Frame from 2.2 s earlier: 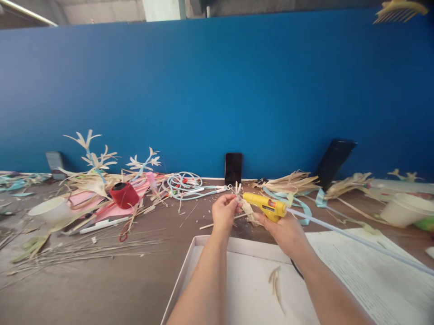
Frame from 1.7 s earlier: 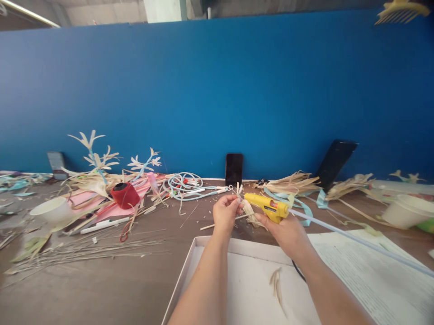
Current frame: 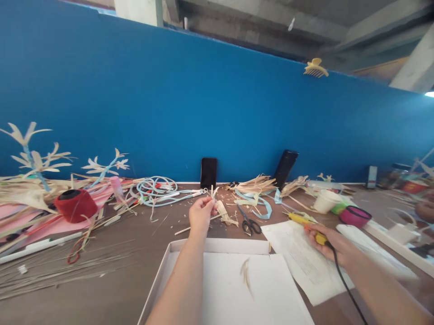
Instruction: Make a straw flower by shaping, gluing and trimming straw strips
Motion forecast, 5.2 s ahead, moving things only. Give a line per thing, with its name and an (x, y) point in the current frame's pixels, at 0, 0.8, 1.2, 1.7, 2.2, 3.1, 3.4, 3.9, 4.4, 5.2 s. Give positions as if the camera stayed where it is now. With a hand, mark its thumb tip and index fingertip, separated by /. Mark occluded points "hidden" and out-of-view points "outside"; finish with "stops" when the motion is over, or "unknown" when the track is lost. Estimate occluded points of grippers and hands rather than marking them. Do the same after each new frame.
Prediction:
small straw flower: (213, 195) (217, 195) (223, 198) (226, 199) (226, 199) (226, 200) (225, 200) (225, 199) (221, 198) (221, 197)
left hand: (215, 199)/(212, 199) (218, 199)/(215, 200) (225, 203)/(221, 203) (228, 205)/(224, 205) (228, 206)/(225, 205) (228, 206)/(225, 205) (227, 206)/(225, 205) (227, 206)/(225, 205) (223, 202)/(220, 202) (225, 203)/(222, 202)
right hand: (307, 227)/(310, 225) (231, 194)/(229, 195) (231, 198)/(227, 200) (229, 200)/(227, 203) (230, 201)/(228, 204) (229, 201)/(227, 205) (228, 202)/(227, 205) (228, 200)/(226, 204) (230, 200)/(229, 200) (224, 205)/(222, 205)

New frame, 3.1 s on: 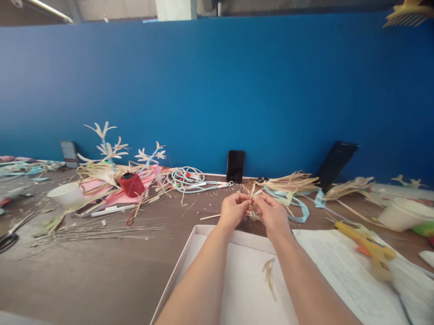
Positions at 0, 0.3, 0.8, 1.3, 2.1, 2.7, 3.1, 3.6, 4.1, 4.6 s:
right hand: (255, 196)/(253, 200) (254, 196)/(253, 200) (255, 195)/(252, 199) (257, 195)/(255, 195) (249, 199)/(247, 199) (251, 199)/(248, 198) (249, 199)/(247, 196) stops

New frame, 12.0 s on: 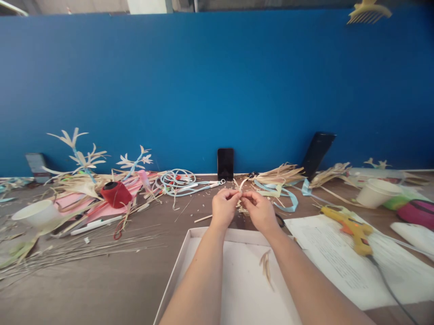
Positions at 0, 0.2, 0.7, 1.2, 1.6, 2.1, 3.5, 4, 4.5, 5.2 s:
thin straw strip: hidden hidden hidden hidden (267, 274) (268, 284) (243, 190) (248, 192) (249, 206) (248, 198)
right hand: (243, 197)/(240, 197) (243, 197)/(240, 198) (242, 198)/(239, 198) (256, 199)/(253, 200) (281, 256)/(273, 266) (275, 270)/(269, 280) (244, 189)/(247, 186) (252, 188)/(254, 186) (250, 191)/(250, 188) (250, 193)/(246, 190)

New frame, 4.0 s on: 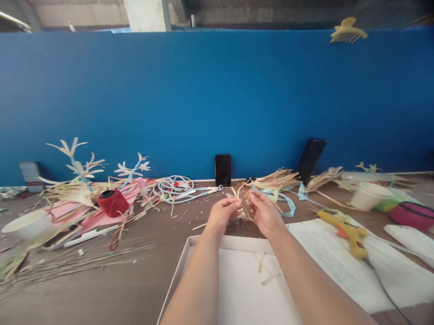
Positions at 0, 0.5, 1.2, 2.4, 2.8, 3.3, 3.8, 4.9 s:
thin straw strip: (245, 199) (247, 212) (246, 205) (245, 202) (247, 196) (247, 192) (249, 195) (250, 203)
right hand: (250, 194)/(251, 192) (248, 197)/(247, 195) (247, 199)/(244, 196) (251, 197)/(252, 199) (249, 196)/(250, 201) (244, 200)/(244, 204) (249, 198)/(250, 201) (249, 202)/(251, 201)

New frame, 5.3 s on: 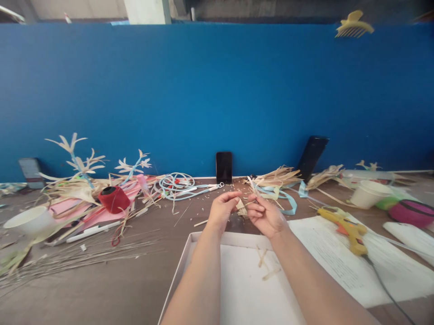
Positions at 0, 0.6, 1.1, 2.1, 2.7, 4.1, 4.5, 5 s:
thin straw strip: (250, 203) (248, 198) (248, 196) (249, 192) stops
left hand: (241, 198)/(240, 194) (245, 198)/(243, 194) (244, 197)/(243, 196) (243, 201)/(246, 198) (249, 198)/(246, 194) (252, 201)/(249, 198) (251, 201)/(246, 201) (250, 200)/(244, 200)
right hand: (256, 195)/(258, 194) (249, 196)/(251, 198) (247, 197)/(247, 200) (254, 191)/(254, 194) (254, 192)/(253, 196) (252, 193)/(253, 198) (251, 193)/(252, 199) (251, 193)/(251, 196)

